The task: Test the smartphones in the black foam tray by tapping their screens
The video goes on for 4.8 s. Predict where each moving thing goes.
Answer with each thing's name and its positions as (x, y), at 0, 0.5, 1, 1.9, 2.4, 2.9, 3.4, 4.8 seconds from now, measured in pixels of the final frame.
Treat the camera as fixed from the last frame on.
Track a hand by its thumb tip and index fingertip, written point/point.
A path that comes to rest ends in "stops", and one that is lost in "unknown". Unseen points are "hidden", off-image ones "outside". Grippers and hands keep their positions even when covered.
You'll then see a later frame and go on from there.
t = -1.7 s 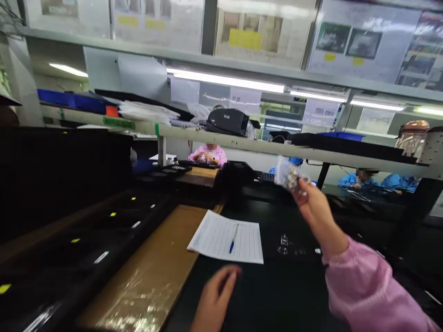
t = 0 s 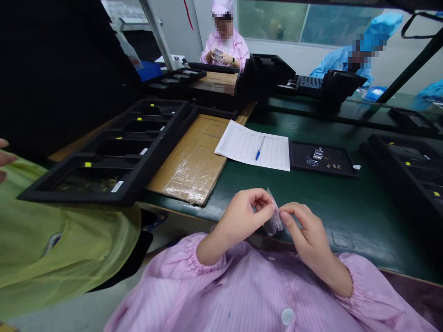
clear plastic bag of small metal parts: (273, 215) (276, 218) (280, 206) (283, 188) (278, 187) (283, 190) (286, 191) (288, 189)
left hand: (277, 209)/(274, 213) (287, 217)/(277, 222) (271, 205)/(264, 214) (264, 194)/(269, 181) (266, 189)/(269, 182) (275, 186)/(268, 188) (279, 192)/(269, 190) (281, 188)/(279, 185)
right hand: (281, 215)/(278, 220) (273, 223)/(278, 230) (293, 210)/(295, 216) (285, 191)/(280, 181) (283, 188)/(277, 184) (286, 192)/(281, 186) (290, 191)/(284, 188) (284, 191)/(282, 185)

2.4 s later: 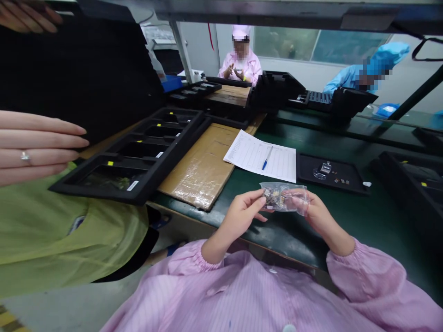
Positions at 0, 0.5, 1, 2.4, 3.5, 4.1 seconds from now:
clear plastic bag of small metal parts: (283, 198) (289, 202) (291, 203) (294, 201) (291, 200) (286, 204)
left hand: (271, 199)/(274, 192) (280, 197)/(274, 198) (284, 203)/(275, 200) (287, 199)/(284, 196) (280, 206)/(278, 194) (284, 209)/(282, 203)
right hand: (289, 199)/(283, 195) (291, 204)/(287, 198) (295, 203)/(290, 199) (290, 203)/(288, 196) (295, 197)/(294, 195) (294, 198)/(295, 198)

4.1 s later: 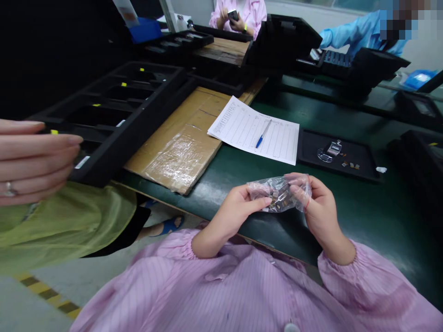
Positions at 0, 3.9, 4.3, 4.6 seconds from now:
clear plastic bag of small metal parts: (279, 194) (272, 192) (263, 186) (273, 192)
left hand: (275, 201)/(274, 192) (276, 191)/(289, 198) (253, 205)/(263, 175) (260, 221)/(271, 181)
right hand: (289, 187)/(290, 187) (303, 149)/(299, 151) (288, 186)/(282, 186) (290, 193)/(285, 190)

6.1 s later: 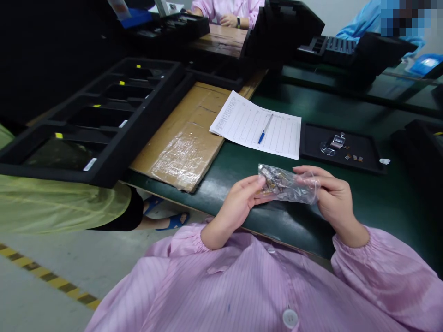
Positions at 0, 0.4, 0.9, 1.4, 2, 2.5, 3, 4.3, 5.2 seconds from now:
clear plastic bag of small metal parts: (287, 185) (285, 185) (285, 184) (283, 184) (282, 184) (290, 187) (276, 187) (255, 175) (250, 199)
small SIM card tray: hidden hidden hidden hidden hidden hidden hidden (301, 163) (281, 173)
left hand: (266, 175)/(273, 178) (275, 187)/(277, 180) (266, 181)/(268, 178) (261, 182)/(268, 176) (267, 195)/(274, 180) (281, 195)/(281, 172) (270, 196)/(264, 175) (248, 188)/(243, 176) (241, 183)/(247, 169)
right hand: (303, 183)/(297, 182) (290, 188)/(288, 177) (293, 187)/(289, 181) (293, 185)/(291, 180) (293, 184)/(288, 180) (303, 194)/(290, 197) (272, 196)/(272, 194) (307, 160)/(306, 166) (288, 174)/(291, 176)

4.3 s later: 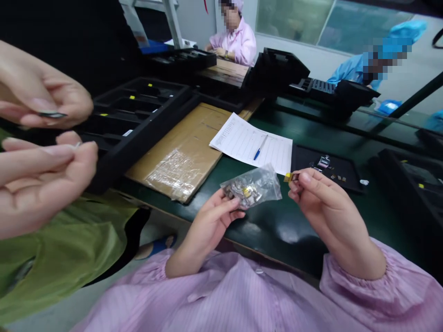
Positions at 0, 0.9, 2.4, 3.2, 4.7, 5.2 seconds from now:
clear plastic bag of small metal parts: (251, 187) (251, 207) stops
small SIM card tray: (292, 176) (276, 184) (240, 197) (245, 205) (243, 201) (268, 190)
left hand: (244, 199)/(240, 188) (238, 194)/(245, 181) (233, 199)/(238, 193) (234, 206)/(239, 203) (226, 209)/(233, 207) (261, 197)/(266, 191)
right hand: (297, 174)/(297, 180) (281, 184)/(284, 187) (244, 212)/(249, 211) (246, 217)/(251, 216) (257, 212)/(247, 204) unknown

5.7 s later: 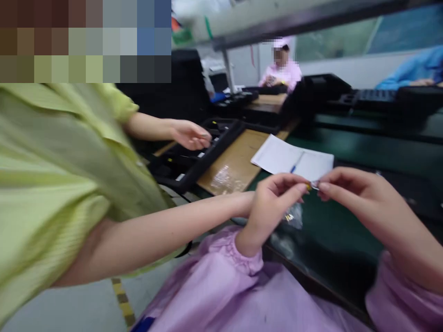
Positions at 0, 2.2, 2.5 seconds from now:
small SIM card tray: (314, 186) (212, 170) (223, 179)
left hand: (317, 194)/(312, 190) (203, 176)/(210, 171) (206, 181)/(214, 181)
right hand: (319, 190)/(319, 200) (301, 200)/(303, 202) (300, 202)/(300, 202)

